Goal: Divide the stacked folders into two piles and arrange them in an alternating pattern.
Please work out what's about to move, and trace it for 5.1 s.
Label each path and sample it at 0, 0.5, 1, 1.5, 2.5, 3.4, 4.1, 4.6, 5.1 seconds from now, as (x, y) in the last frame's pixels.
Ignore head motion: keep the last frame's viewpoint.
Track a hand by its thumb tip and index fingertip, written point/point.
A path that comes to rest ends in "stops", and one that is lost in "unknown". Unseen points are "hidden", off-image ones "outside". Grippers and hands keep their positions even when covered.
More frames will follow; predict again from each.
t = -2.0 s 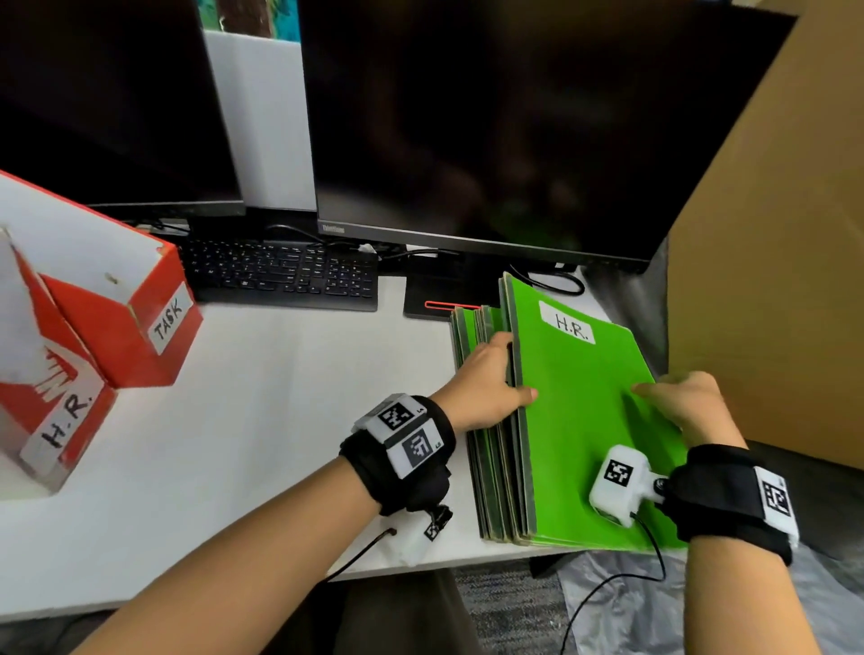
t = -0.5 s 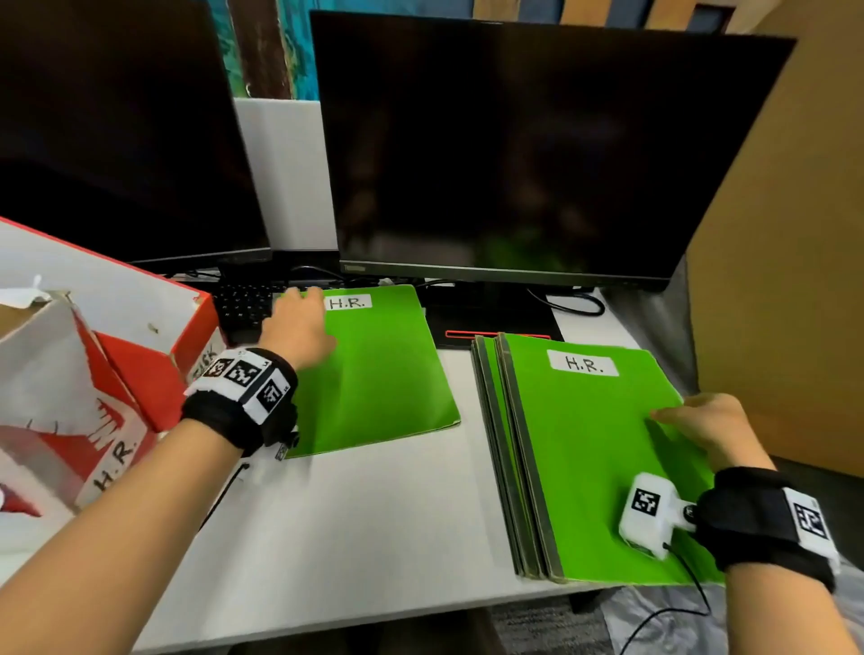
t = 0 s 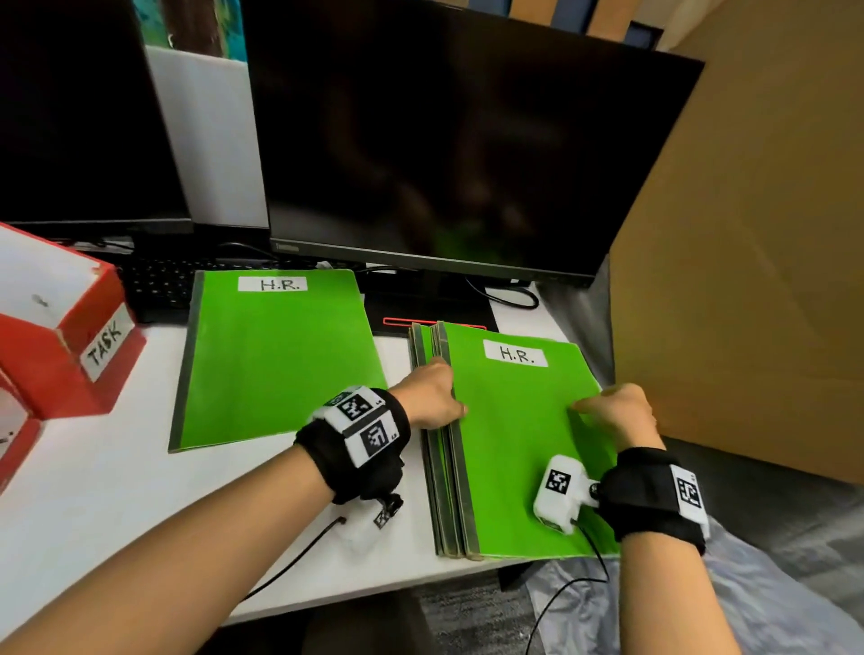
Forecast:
green H.R. folder: (529, 439) (528, 428) (448, 411) (288, 358) (277, 356) hidden hidden hidden hidden
green H.R. folder: hidden hidden (523, 435) (523, 435) (505, 402) (296, 354) (291, 352) (291, 352) hidden
green H.R. folder: hidden hidden hidden hidden hidden (530, 437) (508, 413) (328, 374) (282, 366)
left hand: (467, 406)/(446, 377) (492, 411)/(460, 345) (365, 371)/(355, 336) (192, 344)/(153, 321) (452, 394)/(420, 333) (219, 348)/(198, 306) (435, 389)/(430, 360) (252, 363)/(237, 351) (307, 337)/(261, 295)
right hand: (561, 403)/(592, 411) (563, 398)/(588, 403) (552, 391)/(574, 387) (543, 392)/(577, 392) (586, 371)/(587, 369) (556, 413)/(583, 419) (588, 379)/(598, 379) (573, 368)/(575, 368) (551, 403)/(588, 407)

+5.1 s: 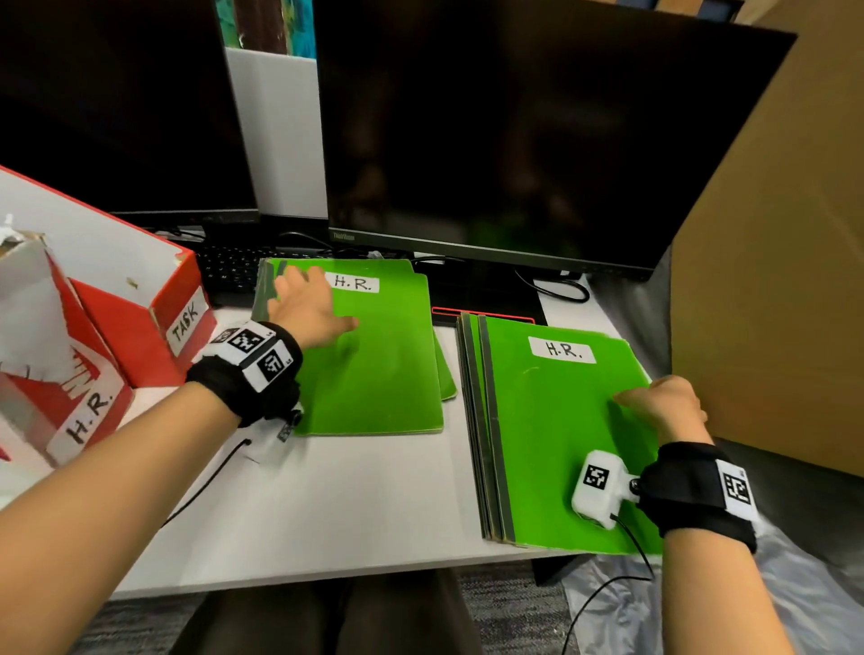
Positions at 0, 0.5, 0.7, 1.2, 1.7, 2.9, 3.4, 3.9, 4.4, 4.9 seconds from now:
green H.R. folder: (572, 432) (572, 432) (572, 432) (571, 418) (407, 367) (350, 288) stops
green TASK folder: hidden hidden hidden hidden (574, 432) (574, 432) (556, 411) (374, 416) (346, 435) (346, 435)
green TASK folder: hidden hidden hidden hidden hidden hidden hidden (557, 425) (557, 425) (544, 411)
left hand: (361, 322)/(319, 282) (508, 402)/(477, 368) (517, 407)/(484, 368) (514, 396)/(477, 339) (324, 346)/(312, 330) (510, 396)/(478, 368) (469, 387)/(465, 353) (278, 391)/(274, 368) (360, 356)/(335, 319) (478, 366)/(449, 329)
right hand: (601, 398)/(640, 405) (604, 415)/(667, 406) (604, 414)/(667, 407) (582, 403)/(644, 399) (581, 396)/(635, 393) (597, 415)/(664, 410) (587, 394)/(648, 407) (590, 407)/(651, 409) (598, 418)/(661, 409) (627, 392)/(617, 387)

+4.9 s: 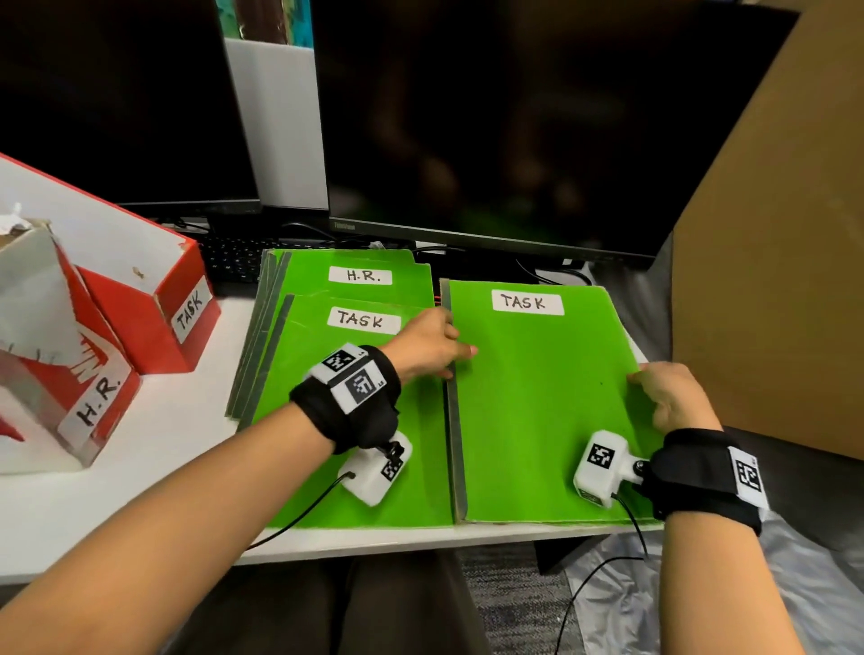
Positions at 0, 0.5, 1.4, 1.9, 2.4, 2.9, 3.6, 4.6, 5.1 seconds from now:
green TASK folder: (544, 398) (507, 395) (512, 387) (572, 373) (461, 390) (354, 419) (355, 421) (355, 421) hidden
green TASK folder: hidden hidden (424, 281) (411, 359) hidden hidden hidden hidden hidden
green TASK folder: hidden hidden hidden (557, 412) (557, 412) (557, 412) (557, 412) (416, 436) (353, 419)
left hand: (477, 352)/(449, 317) (441, 337)/(407, 309) (442, 321)/(428, 302) (347, 320)/(355, 300) (393, 327)/(368, 304) (277, 370)/(246, 318) (491, 384)/(467, 355) (337, 334)/(333, 286) (396, 320)/(387, 289)
right hand: (627, 379)/(618, 374) (597, 364)/(598, 358) (587, 360)/(597, 348) (653, 369)/(653, 359) (545, 358)/(548, 357) (587, 392)/(642, 383) (599, 408)/(655, 403) (550, 367)/(565, 351) (588, 410)/(651, 389)

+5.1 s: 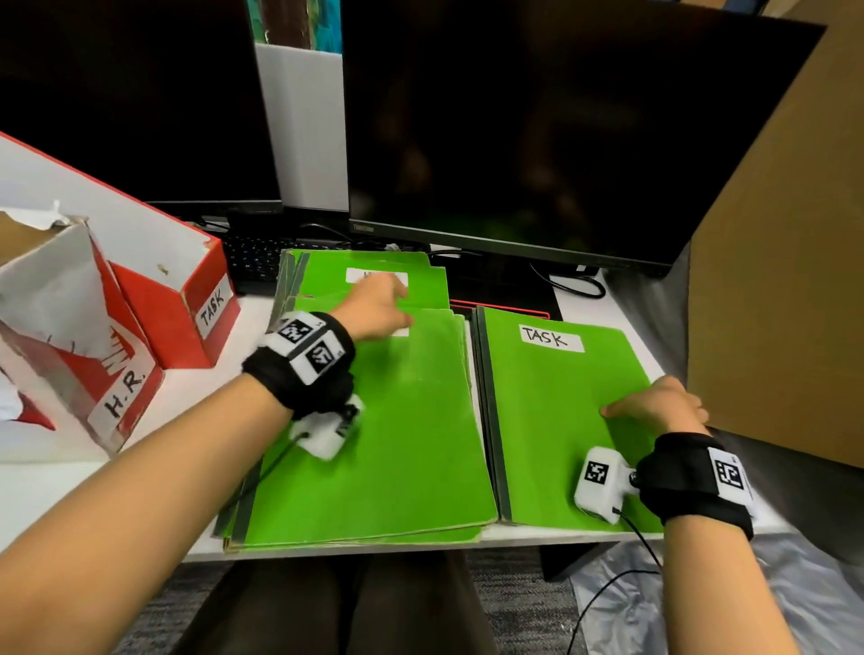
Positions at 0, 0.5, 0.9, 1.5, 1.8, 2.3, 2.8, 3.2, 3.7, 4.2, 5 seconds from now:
green TASK folder: (570, 416) (569, 415) (589, 391) (412, 419) (379, 423) (380, 420) (380, 420) (380, 420) (380, 420) hidden hidden
green TASK folder: hidden hidden hidden (571, 419) (571, 419) (571, 419) (571, 419) (580, 402) (494, 389) (388, 424) (386, 423)
left hand: (415, 321)/(405, 291) (506, 376)/(478, 346) (519, 356)/(519, 326) (338, 340)/(323, 290) (316, 350)/(294, 284) (499, 376)/(478, 354) (498, 368)/(488, 359) (518, 357)/(520, 355) (429, 314)/(392, 235) (326, 345)/(297, 260) (517, 375)/(484, 348)
right hand: (602, 417)/(665, 398) (603, 412)/(667, 401) (616, 352)/(649, 380) (609, 383)/(637, 383) (607, 415)/(667, 405) (610, 418)/(670, 405) (611, 413)/(673, 407) (597, 391)/(657, 406) (585, 373)/(591, 358) (600, 412)/(651, 410) (610, 414)/(663, 403)

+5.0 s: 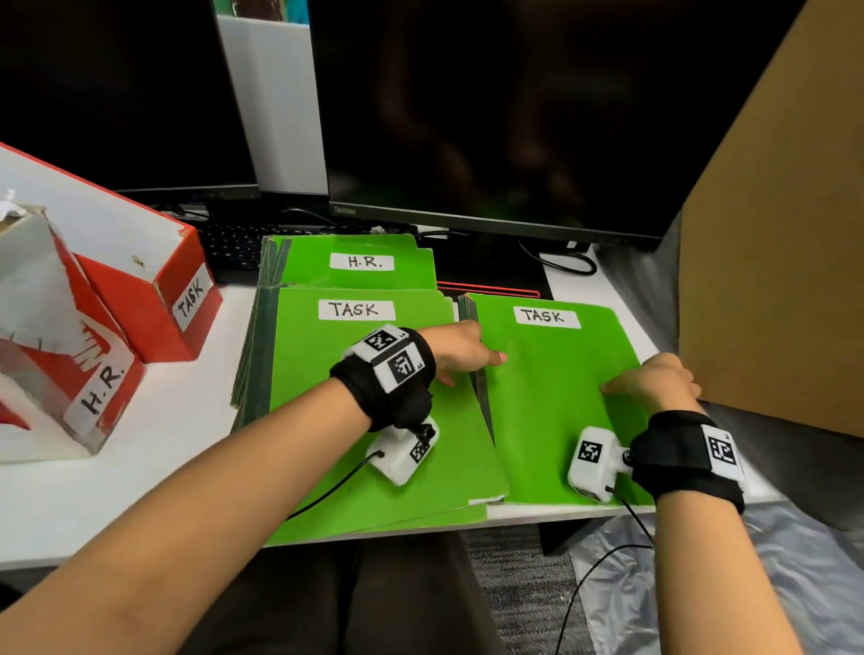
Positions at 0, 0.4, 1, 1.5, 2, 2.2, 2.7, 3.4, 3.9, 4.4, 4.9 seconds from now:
green TASK folder: (564, 398) (564, 398) (564, 390) (602, 345) (481, 299) (404, 400) (356, 422) stops
green H.R. folder: hidden hidden hidden hidden (565, 391) (565, 391) (565, 391) (565, 390) (589, 351) (555, 235) (460, 317)
left hand: (505, 355)/(472, 329) (504, 365)/(472, 340) (507, 366)/(478, 340) (525, 330)/(508, 267) (406, 228)/(386, 190) (323, 319)/(290, 269) (351, 326)/(319, 262) (502, 353)/(475, 328) (491, 318)/(459, 298) (396, 253)/(420, 269) (349, 319)/(369, 302)
right hand: (601, 391)/(654, 378) (597, 392)/(651, 377) (601, 387)/(656, 376) (649, 323)/(667, 325) (676, 252)/(690, 234) (615, 328)/(645, 321) (594, 393)/(662, 383) (639, 379)/(654, 382) (696, 324)/(686, 317) (659, 248)/(680, 228) (587, 321)/(587, 300)

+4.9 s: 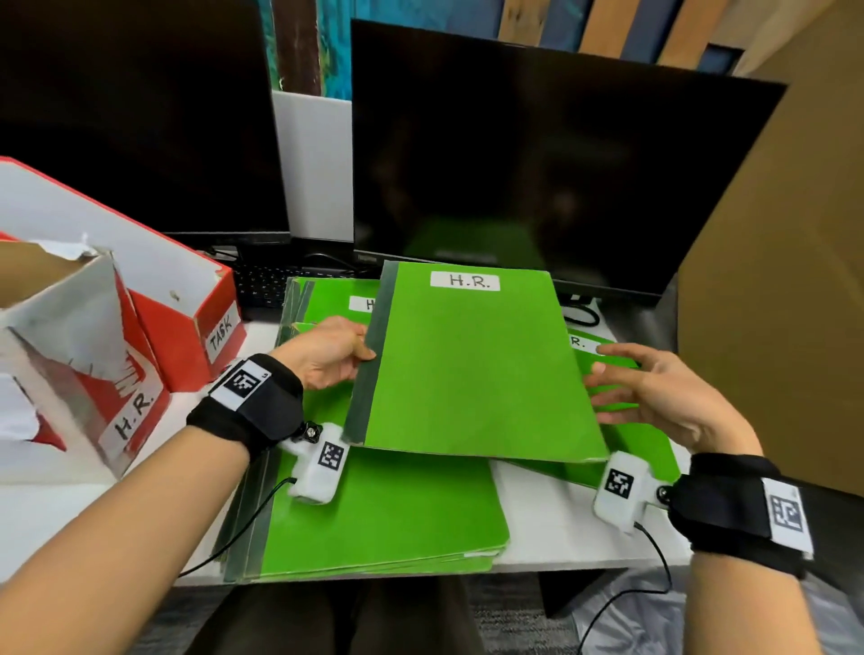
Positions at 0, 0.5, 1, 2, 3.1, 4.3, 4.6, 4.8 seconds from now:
green TASK folder: (378, 479) (378, 479) (375, 450) (377, 451) (407, 474) (379, 483) stops
green H.R. folder: (473, 362) (492, 394) (554, 403) (495, 225) (386, 246) (383, 310) stops
green H.R. folder: (614, 412) (614, 412) (614, 412) (614, 412) (614, 412) (576, 394) (573, 399) (556, 401)
left hand: (368, 359)/(387, 344) (401, 383)/(415, 364) (316, 380)/(284, 350) (323, 394)/(318, 321) (336, 379)/(332, 347) (323, 353)/(305, 335) (376, 336)/(366, 312) (404, 347)/(399, 330)
right hand: (592, 371)/(592, 351) (567, 418)/(565, 405) (633, 425)/(632, 416) (561, 302)/(581, 284) (464, 301)/(459, 282) (571, 370)/(608, 369) (588, 408)/(670, 399) (589, 415)/(644, 418)

